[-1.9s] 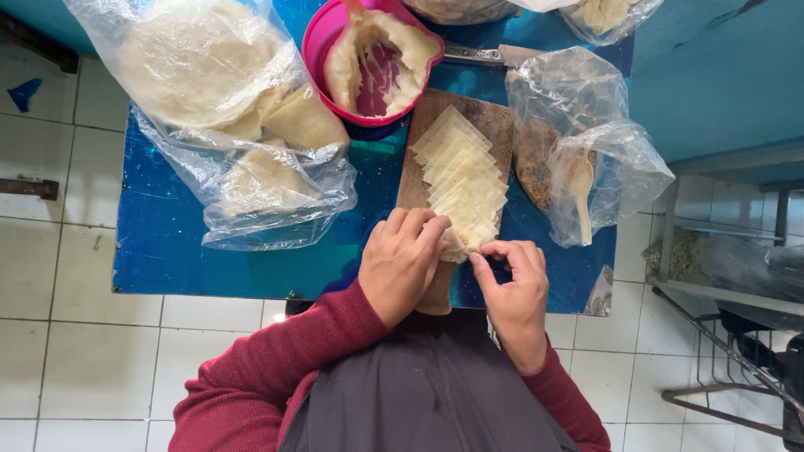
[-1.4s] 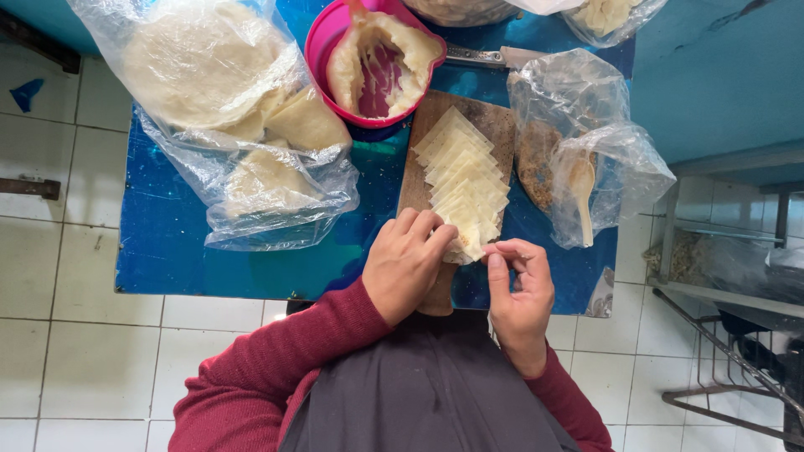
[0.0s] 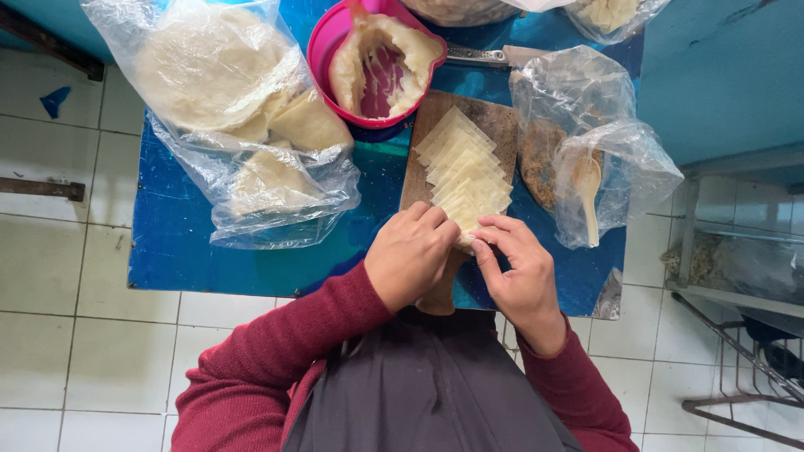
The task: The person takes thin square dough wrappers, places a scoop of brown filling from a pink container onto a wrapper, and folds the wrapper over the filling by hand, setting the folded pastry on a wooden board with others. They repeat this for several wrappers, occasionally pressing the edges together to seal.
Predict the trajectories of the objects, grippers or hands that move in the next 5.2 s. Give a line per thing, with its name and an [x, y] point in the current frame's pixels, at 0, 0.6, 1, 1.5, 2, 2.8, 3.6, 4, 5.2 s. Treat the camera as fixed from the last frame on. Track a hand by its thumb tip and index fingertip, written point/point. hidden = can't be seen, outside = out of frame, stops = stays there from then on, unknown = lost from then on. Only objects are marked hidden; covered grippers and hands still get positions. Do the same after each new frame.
thin dough wrapper: [466, 237] [467, 234] [466, 232] [466, 234] [463, 235] [461, 235] [476, 237] [479, 236] [482, 229]
left hand: [448, 250]/[445, 241] [447, 246]/[447, 231] [449, 245]/[444, 230] [457, 242]/[448, 230] [446, 237]/[452, 225] [439, 246]/[449, 230] [457, 245]/[459, 234] [458, 249]/[457, 239] [457, 244]/[464, 229]

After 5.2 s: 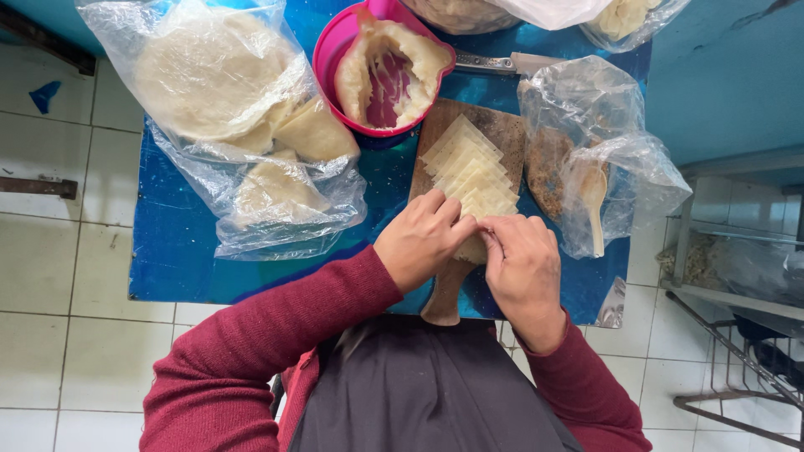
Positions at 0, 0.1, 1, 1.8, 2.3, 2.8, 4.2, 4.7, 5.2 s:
small cream plastic spoon: [594, 211] [594, 211] [594, 211] [594, 211] [552, 185] [570, 171] [569, 180] [607, 207] [502, 232]
thin dough wrapper: [479, 226] [477, 226] [470, 201] [452, 201] [428, 134] hidden hidden hidden hidden
left hand: [453, 241]/[460, 226] [454, 241]/[462, 225] [448, 210]/[456, 178] [453, 219]/[460, 190] [434, 144]/[444, 125] outside [423, 218]/[414, 204] [430, 223]/[422, 214] [429, 222]/[422, 216]
right hand: [483, 232]/[481, 221] [482, 235]/[481, 224] [488, 196]/[495, 173] [473, 203]/[454, 208] [540, 196]/[559, 187] [577, 174]/[580, 170] [579, 177]/[575, 175] [626, 215]/[620, 211] [525, 243]/[523, 234]

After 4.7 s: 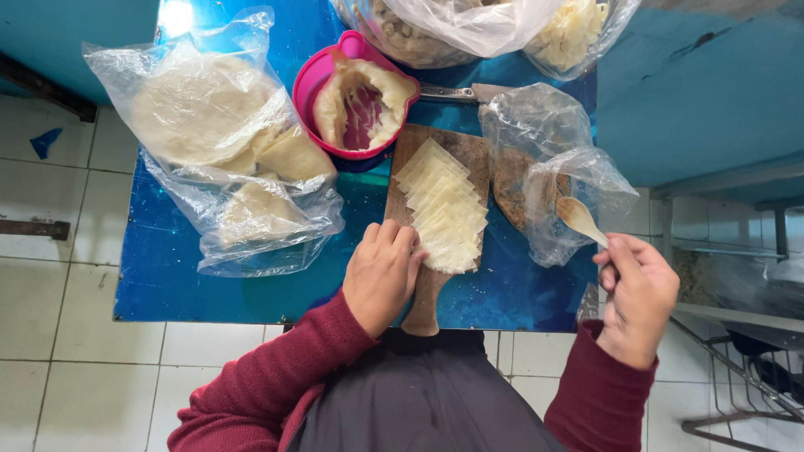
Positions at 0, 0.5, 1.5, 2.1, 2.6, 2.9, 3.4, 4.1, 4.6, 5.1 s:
small cream plastic spoon: [594, 232] [492, 261] [621, 239] [562, 232] stops
thin dough wrapper: [450, 247] [450, 247] [455, 260] [455, 264] [457, 266] [462, 265] [460, 265] [457, 262] [453, 254] [456, 253]
left hand: [421, 255]/[413, 246] [421, 254]/[413, 249] [433, 259]/[438, 232] [438, 269]/[448, 232] [444, 284]/[453, 248] [447, 286]/[452, 260] [443, 284]/[450, 256] [442, 280]/[446, 260] [444, 272]/[439, 254] [446, 244]/[441, 246]
right hand: [614, 240]/[608, 236] [517, 272]/[515, 263] [627, 262]/[630, 255] [468, 282]/[480, 274] [470, 279]/[481, 266] [476, 275]/[487, 263] [472, 275]/[480, 271] [474, 270]/[478, 251] [466, 256]/[462, 243] [469, 275]/[470, 258]

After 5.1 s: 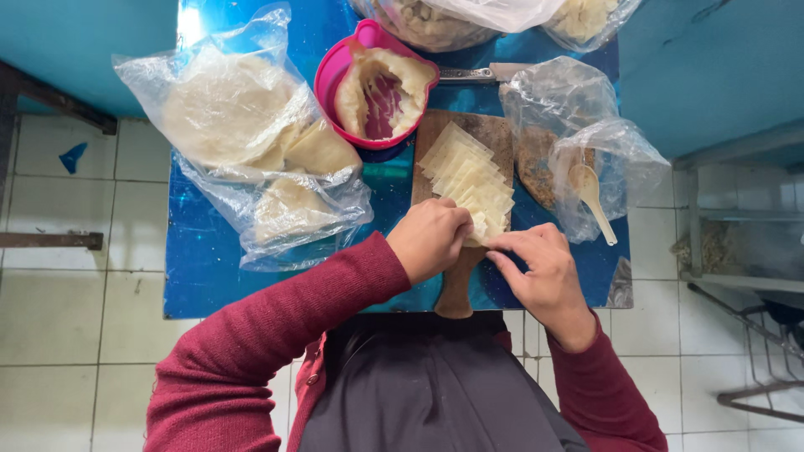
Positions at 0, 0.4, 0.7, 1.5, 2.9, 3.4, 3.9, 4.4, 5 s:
thin dough wrapper: [477, 237] [465, 245] [465, 240] [460, 247] [458, 248] [456, 248] [455, 240] [453, 231] [468, 221]
left hand: [467, 229]/[461, 231] [457, 244]/[453, 243] [455, 253]/[452, 245] [451, 257]/[451, 247] [434, 268]/[449, 253] [433, 268]/[449, 250] [433, 262]/[450, 241] [439, 247]/[451, 221] [453, 233]/[459, 207]
right hand: [492, 258]/[492, 241] [473, 257]/[475, 245] [470, 245]/[474, 244] [475, 257]/[466, 244] [469, 255]/[465, 246] [467, 252]/[462, 243] [468, 247]/[461, 237] [475, 250]/[460, 225] [481, 223]/[484, 206]

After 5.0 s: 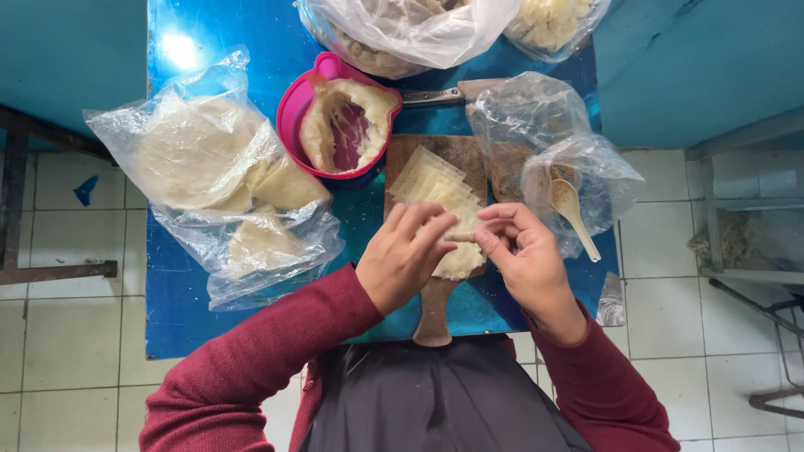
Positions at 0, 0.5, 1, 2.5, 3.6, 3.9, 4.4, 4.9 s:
small cream plastic spoon: [574, 218] [575, 217] hidden [509, 250] [624, 208] [574, 214] stops
thin dough wrapper: [462, 234] [436, 171] hidden hidden hidden hidden hidden hidden
thin dough wrapper: [461, 260] [461, 260] [461, 260] [461, 260] [454, 254] [457, 252] [446, 250] [458, 250]
left hand: [447, 247]/[450, 221] [412, 190]/[424, 160] outside [434, 250]/[428, 246] [443, 254]/[447, 224] [449, 262]/[456, 235] [450, 267]/[460, 237] [442, 281]/[456, 261]
right hand: [477, 233]/[479, 216] [563, 228]/[577, 217] [595, 168]/[591, 156] [531, 256]/[523, 242] [632, 215]/[641, 217] [527, 247]/[535, 243] [472, 274]/[478, 264] [503, 265]/[484, 249]

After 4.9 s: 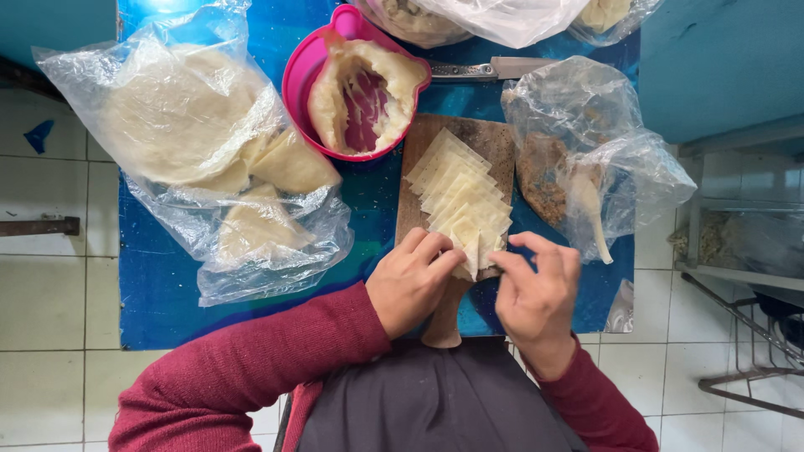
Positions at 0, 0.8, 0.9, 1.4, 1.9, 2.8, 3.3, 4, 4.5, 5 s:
thin dough wrapper: [476, 256] [470, 258] [470, 258] [469, 250] [466, 245] [468, 236] [468, 232] [466, 223] [464, 215] [458, 208]
left hand: [443, 277]/[461, 258] [453, 268]/[454, 257] [453, 269]/[453, 254] [445, 260]/[455, 246] [440, 261]/[449, 247] [441, 254]/[451, 240] [436, 254]/[450, 237] [433, 248]/[450, 229] [435, 242]/[453, 218] [445, 223]/[450, 184]
right hand: [510, 265]/[493, 247] [475, 264]/[480, 254] [475, 252]/[478, 250] [483, 253]/[472, 242] [475, 248]/[470, 242] [478, 247]/[468, 233] [474, 244]/[468, 232] [473, 233]/[467, 223] [478, 229]/[467, 214] [481, 231]/[466, 198]

